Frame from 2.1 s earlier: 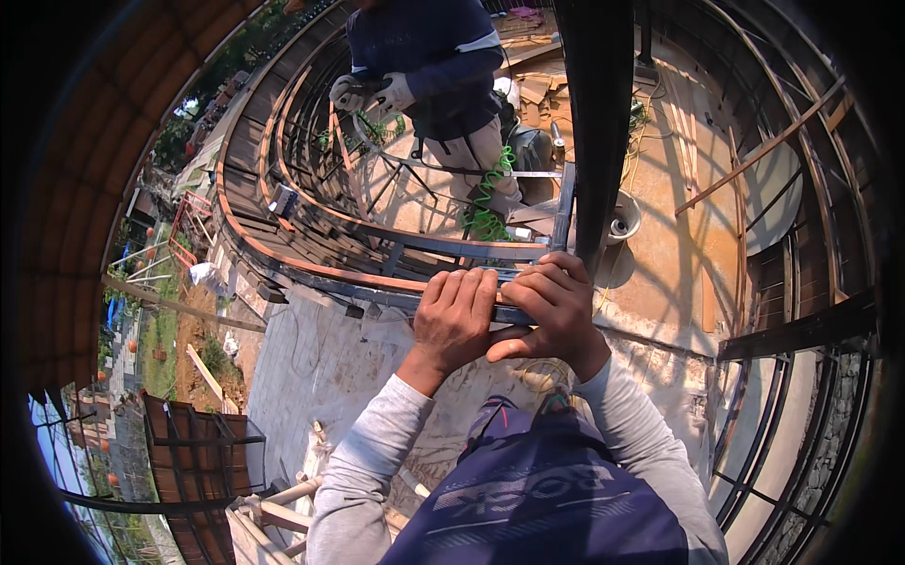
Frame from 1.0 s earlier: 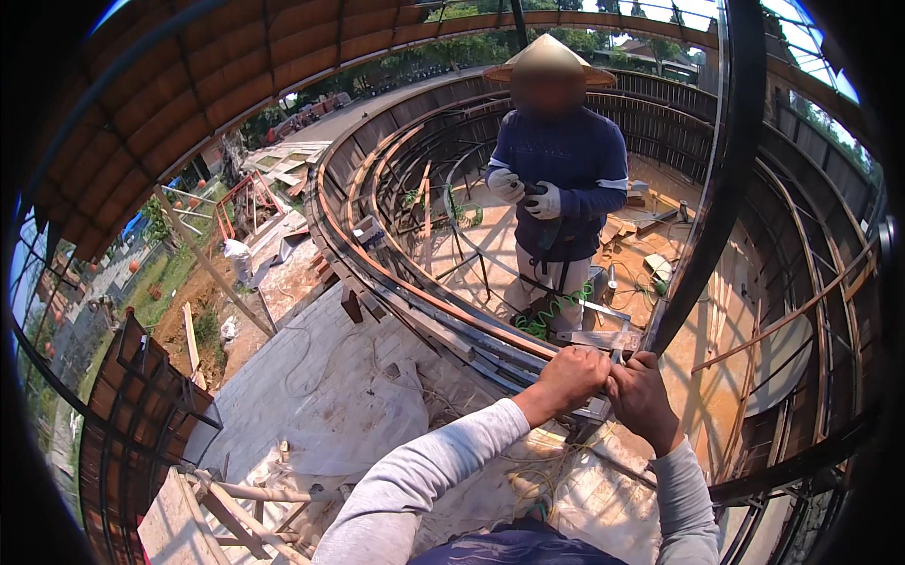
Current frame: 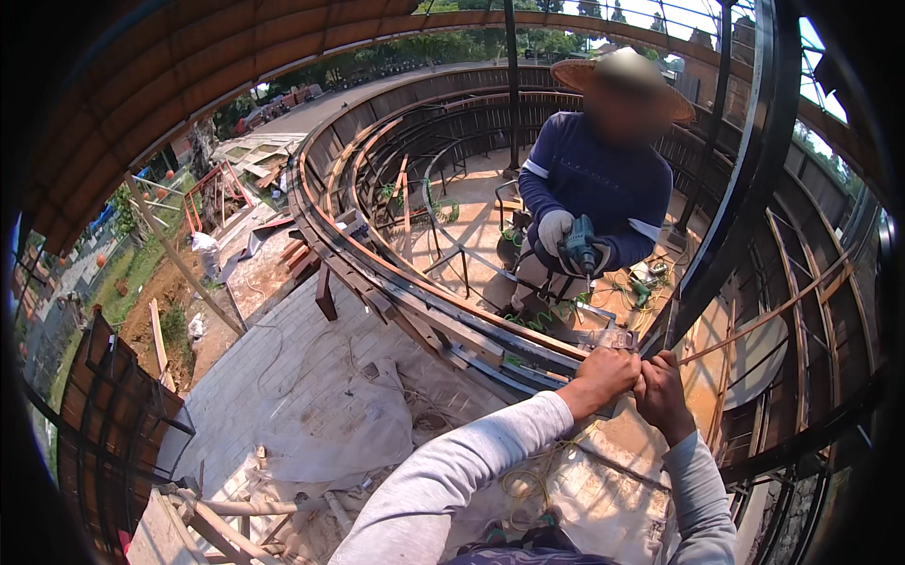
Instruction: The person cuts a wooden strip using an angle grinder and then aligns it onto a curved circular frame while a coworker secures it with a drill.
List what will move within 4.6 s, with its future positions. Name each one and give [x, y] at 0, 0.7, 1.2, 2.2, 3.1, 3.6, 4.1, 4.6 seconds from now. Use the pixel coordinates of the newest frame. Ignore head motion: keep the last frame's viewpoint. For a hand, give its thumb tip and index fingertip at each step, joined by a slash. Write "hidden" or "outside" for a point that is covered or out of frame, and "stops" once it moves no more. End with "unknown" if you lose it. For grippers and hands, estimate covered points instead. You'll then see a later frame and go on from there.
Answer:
left hand: [627, 374]/[622, 369] [608, 372]/[613, 365] [669, 373]/[656, 318] [664, 361]/[622, 385] [642, 383]/[645, 373] [651, 377]/[648, 372] [649, 373]/[618, 379] [653, 371]/[620, 374]
right hand: [638, 381]/[641, 379] [652, 433]/[671, 401] [659, 489]/[669, 465] [654, 484]/[653, 465] [649, 359]/[636, 358] [648, 360]/[634, 361] [643, 361]/[633, 364] [650, 359]/[638, 355]

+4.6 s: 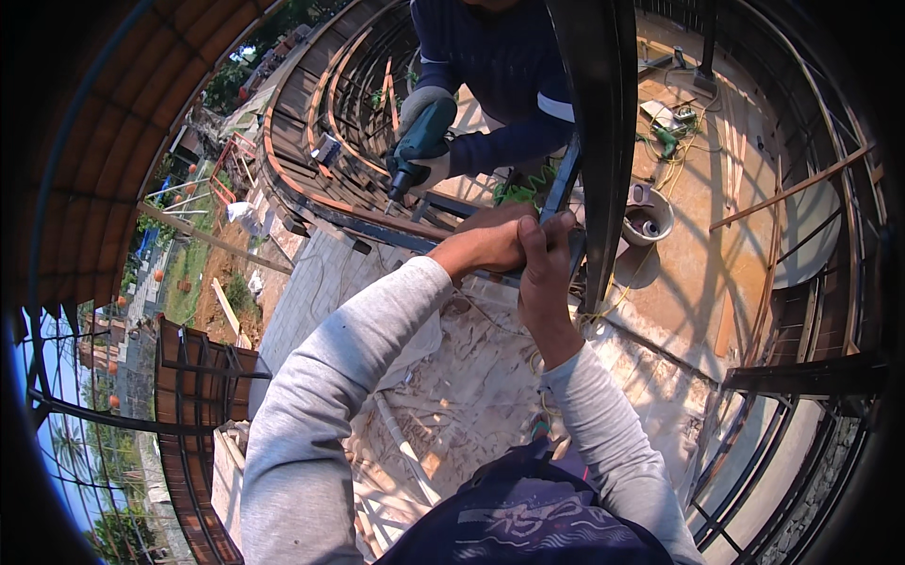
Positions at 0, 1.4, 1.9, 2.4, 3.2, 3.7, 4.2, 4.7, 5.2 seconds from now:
left hand: [559, 235]/[526, 241] [546, 241]/[511, 247] [560, 227]/[521, 250] [486, 168]/[507, 214] [483, 193]/[464, 186] [375, 223]/[373, 227] [504, 432]/[499, 430] [646, 296]/[641, 312] [683, 299]/[679, 308]
right hand: [528, 221]/[533, 215] [517, 225]/[535, 235] [591, 290]/[586, 278] [700, 309]/[686, 297] [746, 281]/[728, 280] [733, 195]/[717, 201] [796, 205]/[792, 217] [831, 183]/[827, 197] [823, 159]/[813, 169]

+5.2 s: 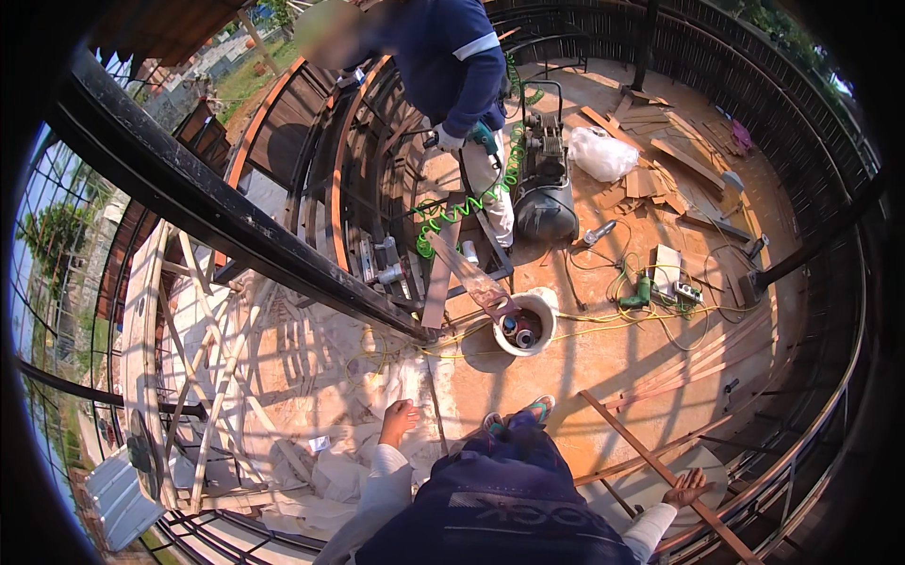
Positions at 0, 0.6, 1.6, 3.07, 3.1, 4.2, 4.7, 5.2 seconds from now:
long thin reddish-brown wooden strip: [662, 469] [662, 469] [716, 411] [383, 476] [374, 480] [309, 426] [217, 384] [269, 375]
left hand: [411, 399]/[413, 403] [407, 454]/[410, 460] [470, 400]/[470, 403] [352, 508]/[307, 512] [340, 511]/[297, 515] [212, 488]/[192, 489] [302, 415]/[289, 413] [331, 405]/[325, 409]
right hand: [716, 488]/[705, 477] [696, 487]/[682, 495] [730, 400]/[718, 411] [416, 471]/[419, 451] [405, 476]/[407, 455] [256, 535]/[257, 523] [238, 488]/[236, 476] [267, 443]/[260, 431]

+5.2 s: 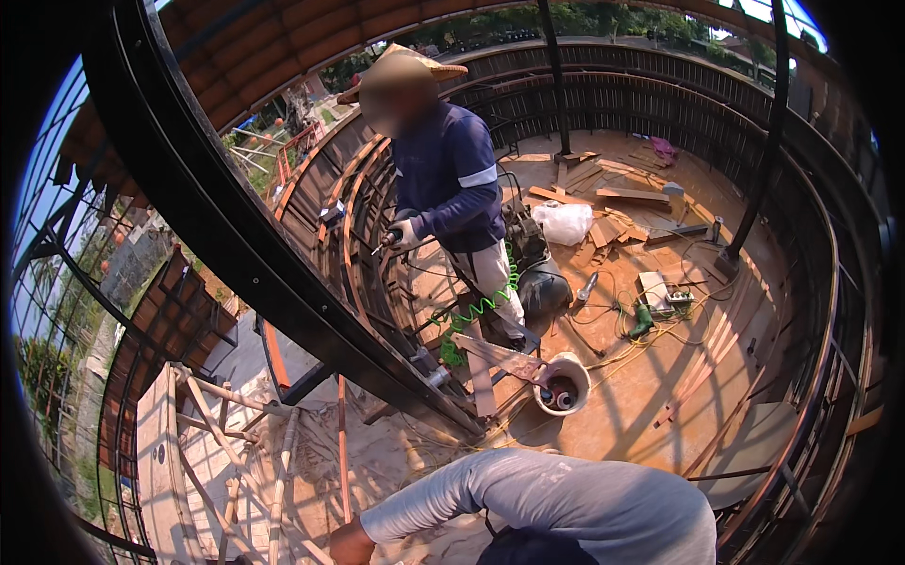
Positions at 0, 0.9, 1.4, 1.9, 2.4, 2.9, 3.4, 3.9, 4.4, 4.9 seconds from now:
long thin reddish-brown wooden strip: [346, 501] [398, 493] [406, 483] [381, 480] [386, 466] [379, 440] [388, 432] [396, 432] stops
left hand: [441, 500]/[432, 509] [437, 508]/[441, 520] [415, 485]/[424, 500] [390, 483]/[396, 486] [379, 435]/[388, 452] [382, 431]/[387, 446] [391, 422]/[400, 437] [395, 428]/[403, 440] [390, 427]/[400, 441] [384, 425]/[397, 434]
right hand: outside/[355, 559] [419, 499]/[388, 489] [467, 454]/[449, 434] [485, 428]/[468, 410] [488, 424]/[474, 404] [481, 433]/[467, 417] [381, 411]/[377, 394] [376, 399]/[382, 398] stops

